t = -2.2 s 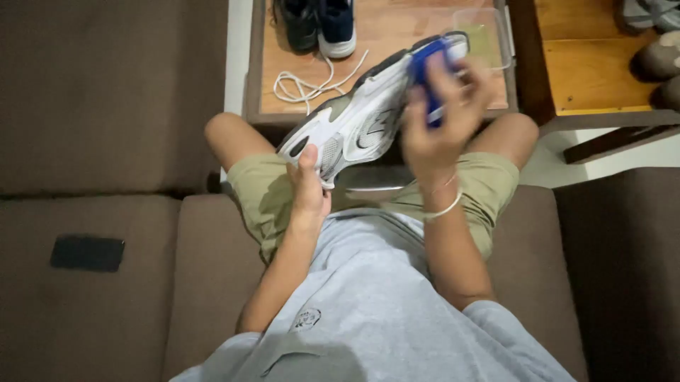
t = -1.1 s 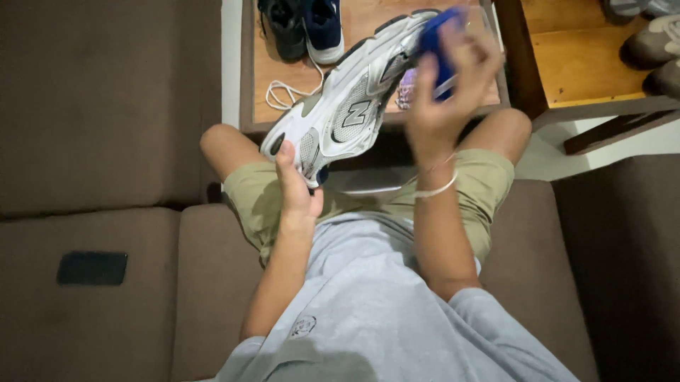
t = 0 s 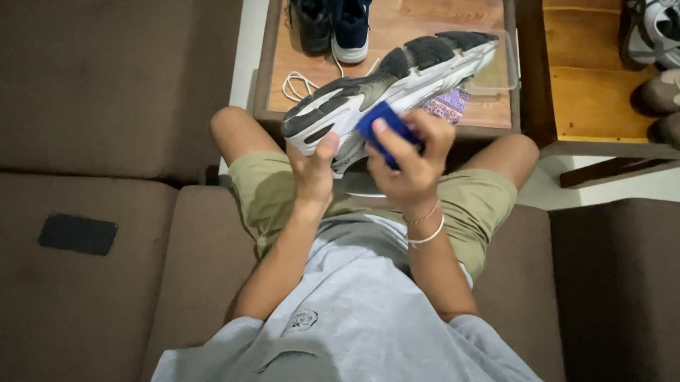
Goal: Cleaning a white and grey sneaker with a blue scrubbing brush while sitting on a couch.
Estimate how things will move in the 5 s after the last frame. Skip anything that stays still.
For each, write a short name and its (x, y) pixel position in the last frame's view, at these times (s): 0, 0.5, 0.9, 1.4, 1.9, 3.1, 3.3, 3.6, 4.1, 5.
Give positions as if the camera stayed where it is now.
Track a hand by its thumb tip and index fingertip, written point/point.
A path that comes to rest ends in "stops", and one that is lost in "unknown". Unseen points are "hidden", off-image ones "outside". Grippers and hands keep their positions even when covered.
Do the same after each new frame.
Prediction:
white and grey sneaker: (382, 95) (379, 121) (372, 125) (380, 130) (368, 130) (376, 108) (369, 128) (362, 121) (361, 128) (374, 120)
blue scrubbing brush: (388, 134) (439, 112) (476, 99) (512, 97) (409, 129) (372, 145) (456, 115) (426, 127) (465, 111) (470, 109)
left hand: (338, 127)/(305, 96) (337, 145)/(311, 119) (314, 149)/(304, 137) (315, 150)/(322, 133) (320, 150)/(321, 138) (316, 136)/(339, 126) (314, 147)/(319, 134) (309, 161)/(314, 145) (307, 155)/(311, 137) (308, 141)/(328, 120)
right hand: (371, 141)/(376, 124) (423, 115)/(437, 95) (460, 102)/(480, 83) (497, 103)/(524, 82) (392, 139)/(404, 116) (358, 152)/(358, 141) (437, 118)/(461, 95) (405, 138)/(417, 115) (440, 113)/(470, 87) (449, 119)/(475, 93)

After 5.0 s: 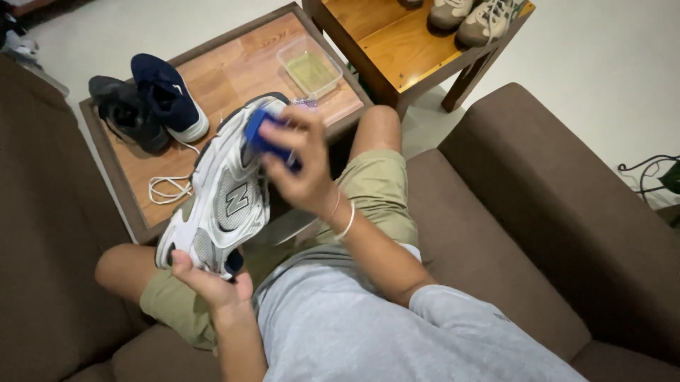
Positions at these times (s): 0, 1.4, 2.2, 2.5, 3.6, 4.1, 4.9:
white and grey sneaker: (225, 187) (215, 199) (227, 202) (231, 197) (252, 192) (237, 200) (243, 204)
blue scrubbing brush: (273, 140) (251, 161) (268, 147) (257, 220) (247, 231) (254, 202) (260, 200)
left hand: (169, 249)/(186, 213) (195, 258)/(160, 263) (210, 246)/(168, 237) (193, 253)/(177, 242) (210, 249)/(193, 229) (198, 253)/(188, 233) (194, 258)/(203, 226)
right hand: (264, 157)/(264, 127) (243, 181)/(236, 158) (257, 153)/(250, 129) (250, 226)/(241, 217) (240, 249)/(226, 241) (251, 219)/(239, 202) (254, 221)/(243, 209)

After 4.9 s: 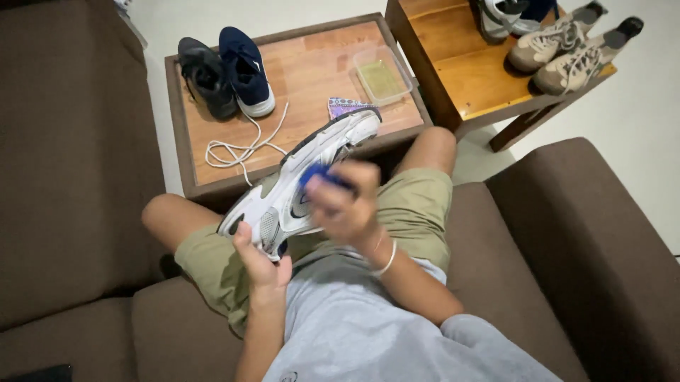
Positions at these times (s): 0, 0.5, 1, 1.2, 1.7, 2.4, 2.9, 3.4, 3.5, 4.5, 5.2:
white and grey sneaker: (297, 185) (305, 185) (309, 181) (309, 183) (296, 184) (297, 192) (306, 192) (314, 183) (315, 175) (304, 184) (299, 170)
blue scrubbing brush: (326, 184) (362, 160) (384, 135) (388, 131) (347, 146) (347, 152) (367, 147) (334, 178) (317, 202) (345, 157) (317, 166)
left hand: (243, 222)/(256, 196) (244, 219)/(258, 196) (249, 213)/(263, 189) (247, 211)/(267, 189) (250, 218)/(244, 206) (269, 214)/(241, 196) (270, 213)/(251, 197) (267, 209)/(260, 192) (266, 204)/(261, 193) (269, 216)/(250, 197) (243, 202)/(277, 193)
right hand: (315, 202)/(310, 188) (348, 169)/(356, 150) (368, 142)/(381, 121) (372, 140)/(381, 121) (334, 156)/(337, 134) (339, 160)/(337, 142) (355, 151)/(361, 128) (328, 187)/(325, 170) (316, 203)/(309, 193) (337, 162)/(334, 145) (306, 179)/(299, 171)

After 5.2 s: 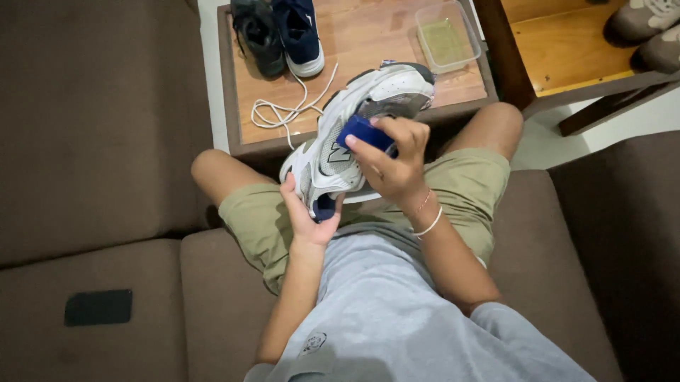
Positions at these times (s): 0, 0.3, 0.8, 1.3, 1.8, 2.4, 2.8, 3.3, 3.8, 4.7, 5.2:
white and grey sneaker: (345, 136) (345, 130) (349, 140) (346, 134) (339, 145) (352, 146) (350, 148) (352, 141) (350, 133) (363, 124) (350, 121)
blue scrubbing brush: (367, 136) (422, 92) (389, 115) (325, 172) (360, 143) (429, 109) (433, 107) (446, 106) (449, 102) (468, 87) (423, 96)
left hand: (286, 165)/(321, 158) (295, 171)/(316, 156) (295, 167)/(305, 155) (304, 164)/(284, 158) (302, 178)/(280, 159) (306, 177)/(287, 167) (293, 181)/(283, 168) (275, 166)/(305, 151) (256, 171)/(259, 170) (324, 182)/(295, 143) (328, 173)/(305, 157)
right hand: (353, 149)/(347, 139) (410, 100)/(419, 81) (375, 124)/(375, 102) (320, 182)/(307, 170) (351, 155)/(344, 135) (416, 112)/(431, 86) (419, 108)/(436, 86) (459, 105)/(468, 76) (465, 104)/(466, 80) (482, 83)/(488, 62) (407, 104)/(427, 73)

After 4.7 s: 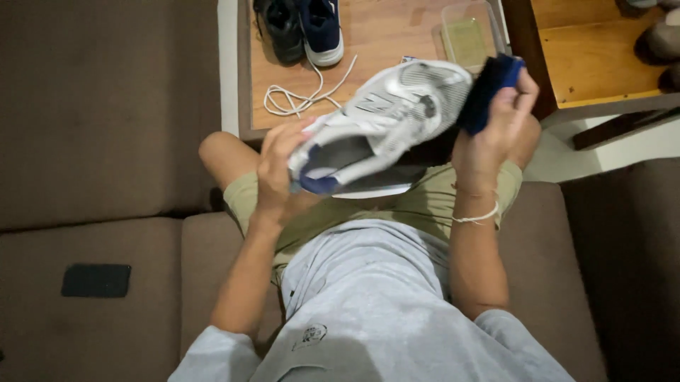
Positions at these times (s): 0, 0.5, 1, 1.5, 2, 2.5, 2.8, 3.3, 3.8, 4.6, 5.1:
white and grey sneaker: (380, 123) (364, 117) (364, 119) (320, 103) (327, 108) (331, 110) (344, 98) (366, 119) (356, 131) (364, 125) (357, 118)
blue scrubbing brush: (491, 93) (443, 99) (425, 102) (491, 13) (473, 18) (475, 17) (421, 49) (448, 78) (421, 96) (397, 138) (386, 128)
left hand: (335, 178)/(308, 137) (337, 168)/(315, 150) (333, 163)/(314, 153) (297, 150)/(273, 142) (305, 150)/(278, 143) (305, 151)/(288, 144) (318, 140)/(290, 129) (335, 167)/(297, 144) (338, 194)/(297, 163) (347, 182)/(304, 158) (331, 174)/(296, 153)
right hand: (507, 91)/(515, 69) (426, 106)/(450, 75) (417, 105)/(434, 80) (483, 16)/outside (465, 28)/(476, 7) (470, 24)/(480, 3) (413, 54)/(421, 23) (438, 80)/(452, 51) (414, 99)/(418, 73) (385, 144)/(394, 118) (372, 135)/(377, 113)

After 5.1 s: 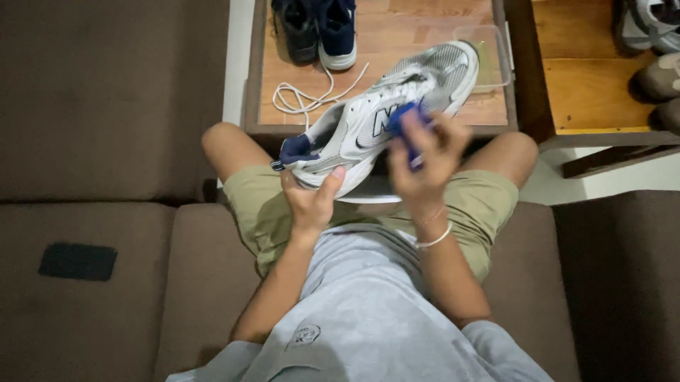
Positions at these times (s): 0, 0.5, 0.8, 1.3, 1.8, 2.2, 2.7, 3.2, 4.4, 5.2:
white and grey sneaker: (376, 121) (373, 118) (376, 117) (371, 128) (369, 131) (373, 130) (362, 116) (376, 115) (375, 124) (393, 129)
blue scrubbing brush: (410, 132) (447, 113) (432, 115) (460, 101) (440, 97) (436, 91) (431, 116) (451, 118) (475, 102) (408, 130)
left hand: (345, 173)/(312, 150) (342, 171)/(302, 147) (350, 178)/(305, 153) (353, 201)/(311, 166) (346, 200)/(310, 171) (342, 194)/(304, 172) (325, 168)/(298, 149) (339, 162)/(310, 144) (342, 165)/(307, 151) (365, 172)/(331, 142)
right hand: (394, 137)/(404, 116) (429, 113)/(450, 85) (420, 121)/(430, 101) (444, 104)/(465, 75) (428, 101)/(438, 78) (420, 96)/(425, 73) (411, 123)/(425, 101) (431, 120)/(453, 94) (457, 102)/(478, 78) (397, 132)/(403, 109)

